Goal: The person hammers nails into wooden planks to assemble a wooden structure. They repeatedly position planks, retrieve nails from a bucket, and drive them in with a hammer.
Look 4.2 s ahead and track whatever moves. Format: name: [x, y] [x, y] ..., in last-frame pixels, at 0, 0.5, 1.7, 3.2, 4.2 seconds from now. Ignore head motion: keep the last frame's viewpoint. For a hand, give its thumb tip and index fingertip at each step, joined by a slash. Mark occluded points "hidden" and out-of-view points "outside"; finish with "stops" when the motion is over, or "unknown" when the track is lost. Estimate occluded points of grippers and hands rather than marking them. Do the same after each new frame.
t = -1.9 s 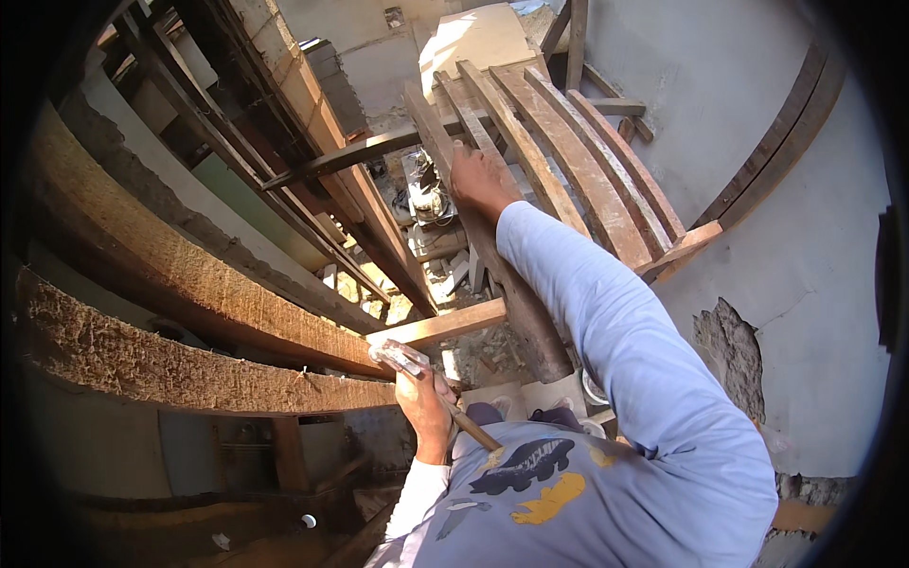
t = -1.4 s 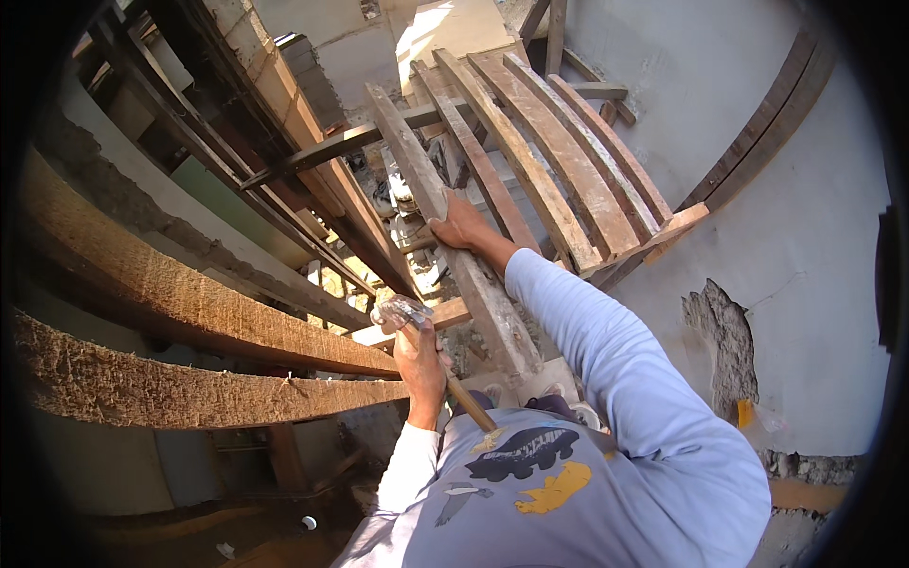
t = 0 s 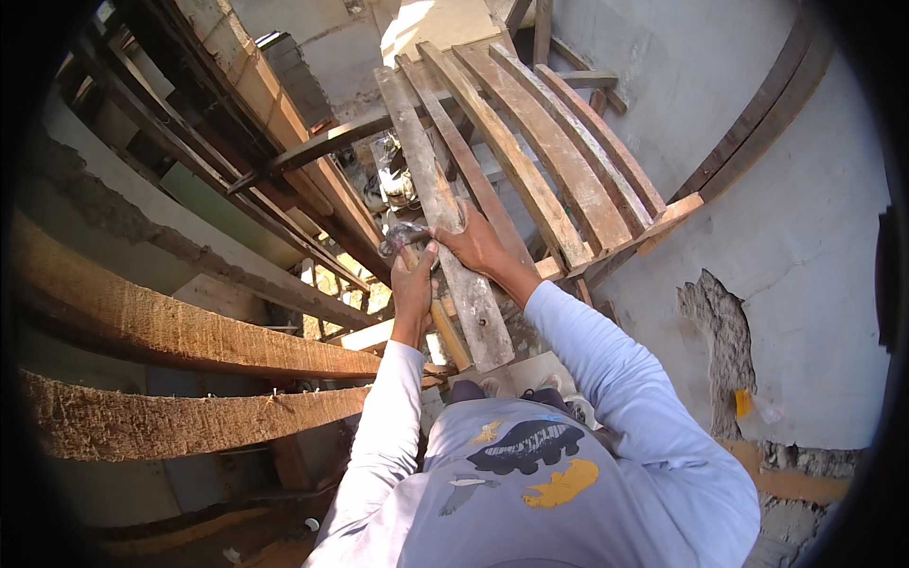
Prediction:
claw hammer with wooden handle: [420, 275] [421, 269] [431, 249] [413, 235] [425, 224]
grey-brown plank: [466, 159] [466, 159] [483, 164] [463, 159] [483, 169]
left hand: [433, 242]/[430, 245] [431, 244]/[429, 243] [450, 224]/[446, 226] [436, 204]/[428, 207] [453, 208]/[442, 206]
right hand: [431, 232]/[457, 200] [431, 227]/[453, 201] [494, 197]/[487, 191] [462, 246]/[466, 205] [498, 207]/[504, 186]

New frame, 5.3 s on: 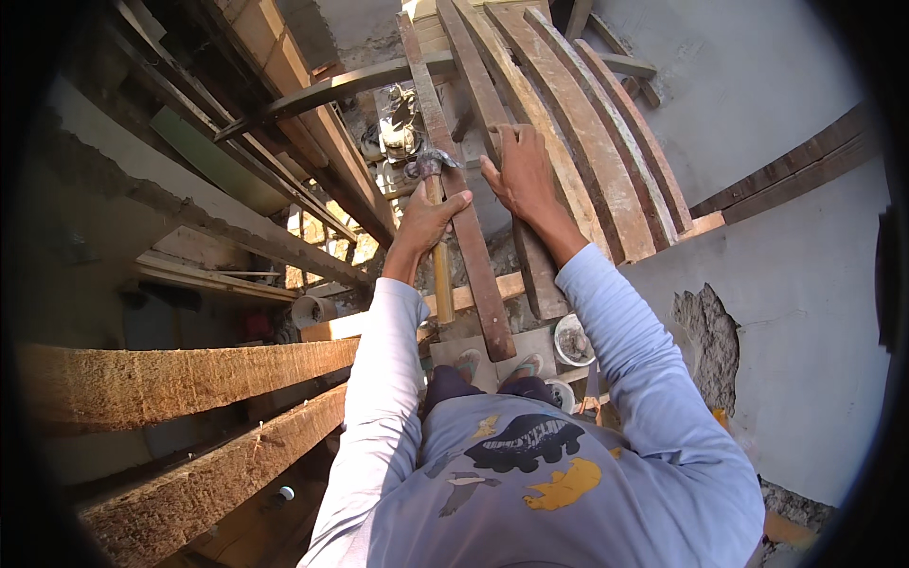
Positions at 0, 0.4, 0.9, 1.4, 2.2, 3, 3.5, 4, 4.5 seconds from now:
claw hammer with wooden handle: [435, 206] [431, 208] [423, 196] [415, 181] [415, 183] [415, 201] [429, 213] [431, 269] [555, 321]
long reddish-brown plank: [454, 185] [450, 181] [443, 171] [442, 157] [439, 154] [439, 152] [448, 154] [452, 163] [452, 163]
grey-brown plank: [500, 142] [504, 147] [498, 142] [506, 153] [506, 153] [512, 150] [513, 147] [508, 193] [508, 193]
left hand: [468, 194]/[453, 187] [463, 192]/[446, 181] [454, 182]/[441, 181] [447, 161]/[439, 160] [439, 157]/[435, 164] [448, 177]/[441, 175] [458, 180]/[447, 185] [439, 229]/[444, 230] [575, 329]/[552, 324]
right hand: [484, 160]/[502, 132] [508, 195]/[519, 150] [518, 190]/[535, 146] [559, 269]/[585, 231] [571, 265]/[598, 229] [525, 297]/[556, 253] [530, 293]/[563, 254] [565, 332]/[583, 276] [572, 344]/[569, 328]

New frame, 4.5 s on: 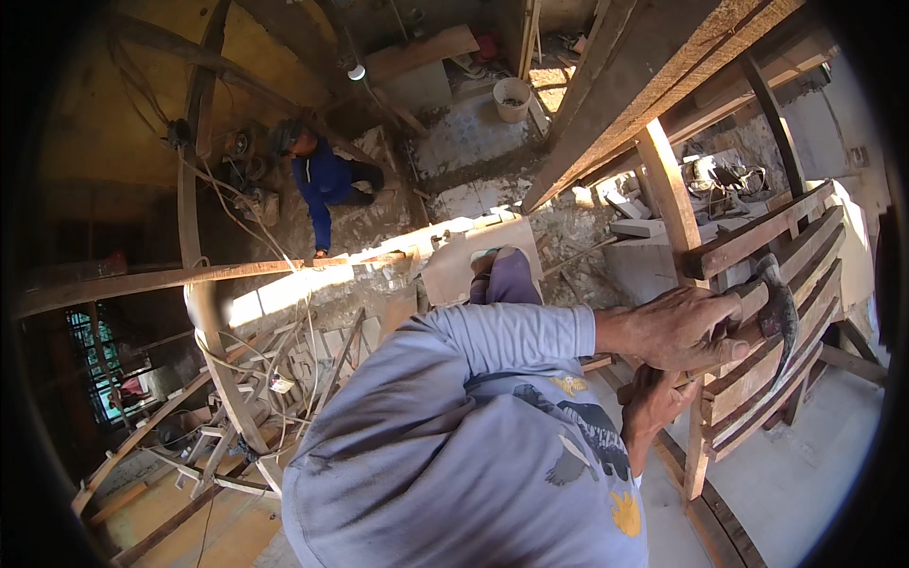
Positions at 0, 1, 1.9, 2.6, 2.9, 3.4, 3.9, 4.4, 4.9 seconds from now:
claw hammer with wooden handle: [731, 327] [742, 454] [672, 466] [696, 453] [800, 496] [866, 390] hidden [803, 454] [710, 466]
grey-brown plank: [795, 256] [795, 256] [814, 300] [805, 281] [800, 269] [779, 272] stops
left hand: [735, 346]/[718, 326] [568, 291]/[569, 299] [698, 350]/[731, 318] [687, 324]/[721, 311] [688, 319]/[722, 307] [700, 294]/[728, 273] [663, 250]/[675, 245] [555, 262]/[570, 255] [592, 241]/[597, 243]
right hand: [678, 354]/[677, 349] [718, 427]/[720, 410] [655, 450]/[656, 443] [671, 440]/[673, 429] [787, 469]/[793, 446] [839, 403]/[840, 362] unknown

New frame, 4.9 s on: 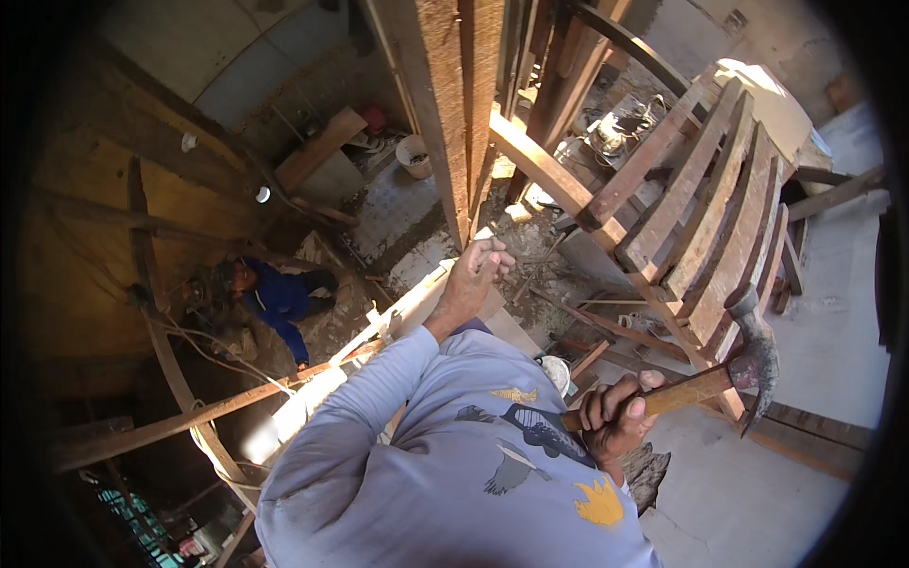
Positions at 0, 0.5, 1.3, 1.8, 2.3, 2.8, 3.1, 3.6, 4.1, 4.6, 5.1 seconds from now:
claw hammer with wooden handle: [696, 386] [682, 366] [689, 402] [521, 420] [432, 382] [429, 394] stops
left hand: [495, 251]/[503, 250] [595, 176]/[595, 168] [609, 247]/[612, 245] [552, 359]/[549, 357] [490, 391]/[491, 387] [528, 370]/[527, 368] [523, 377]/[524, 375] [522, 374]/[524, 371] [528, 364]/[531, 362] [524, 371]/[527, 368] [523, 371]/[524, 367]
right hand: [641, 407]/[641, 369] [629, 404]/[638, 358] [661, 369]/[658, 361] [522, 404]/[518, 398] [441, 370]/[438, 362] [437, 384]/[432, 375] [442, 389]/[434, 378] stops

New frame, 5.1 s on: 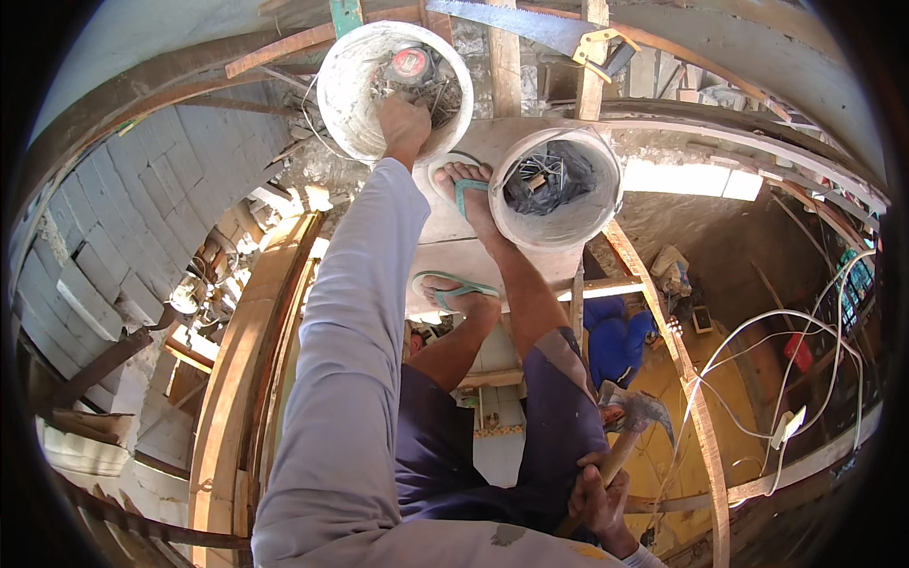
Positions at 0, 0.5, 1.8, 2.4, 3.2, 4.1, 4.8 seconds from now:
claw hammer with wooden handle: [619, 449] [609, 438] hidden hidden hidden outside hidden
small bunch of metal nails: hidden [375, 133] outside outside hidden hidden hidden
left hand: [425, 100]/[417, 102] [365, 113]/[378, 112] outside outside unknown
right hand: [592, 466]/[582, 466] [583, 459]/[574, 461] outside unknown

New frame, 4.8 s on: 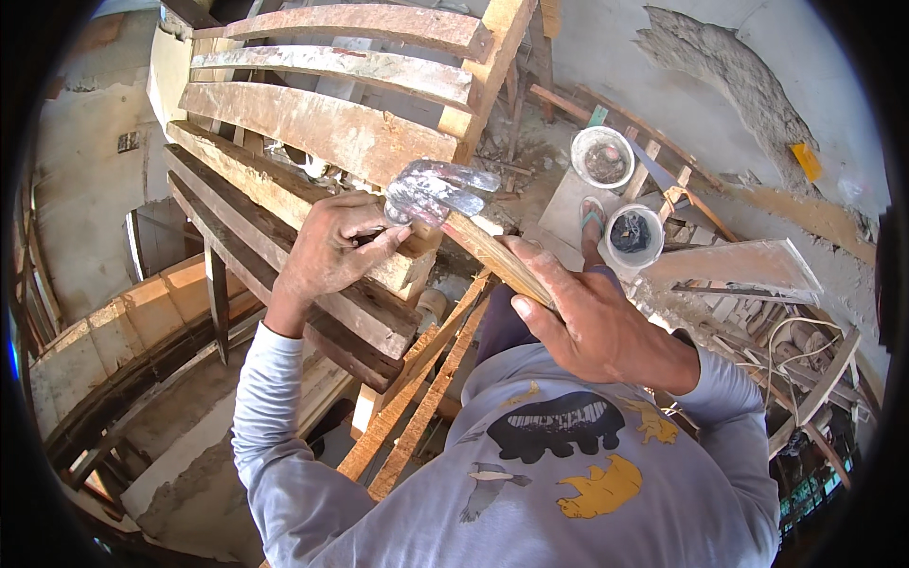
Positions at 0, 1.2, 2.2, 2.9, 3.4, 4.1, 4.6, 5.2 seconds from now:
claw hammer with wooden handle: [480, 244] [507, 256] [502, 230] [490, 252] [510, 243] [501, 251] [544, 241] [511, 188]
left hand: [404, 235]/[399, 226] [409, 244]/[404, 232] [362, 166]/[363, 127] [358, 162]/[362, 123] [363, 167]/[366, 134] [361, 167]/[363, 129] [353, 166]/[355, 126] [421, 219]/[358, 134]
right hand: [526, 308]/[515, 238] [543, 318]/[536, 243] [542, 291]/[543, 212] [522, 302]/[515, 251] [539, 294]/[533, 242] [524, 289]/[528, 245] [540, 300]/[538, 245] [474, 252]/[477, 217]

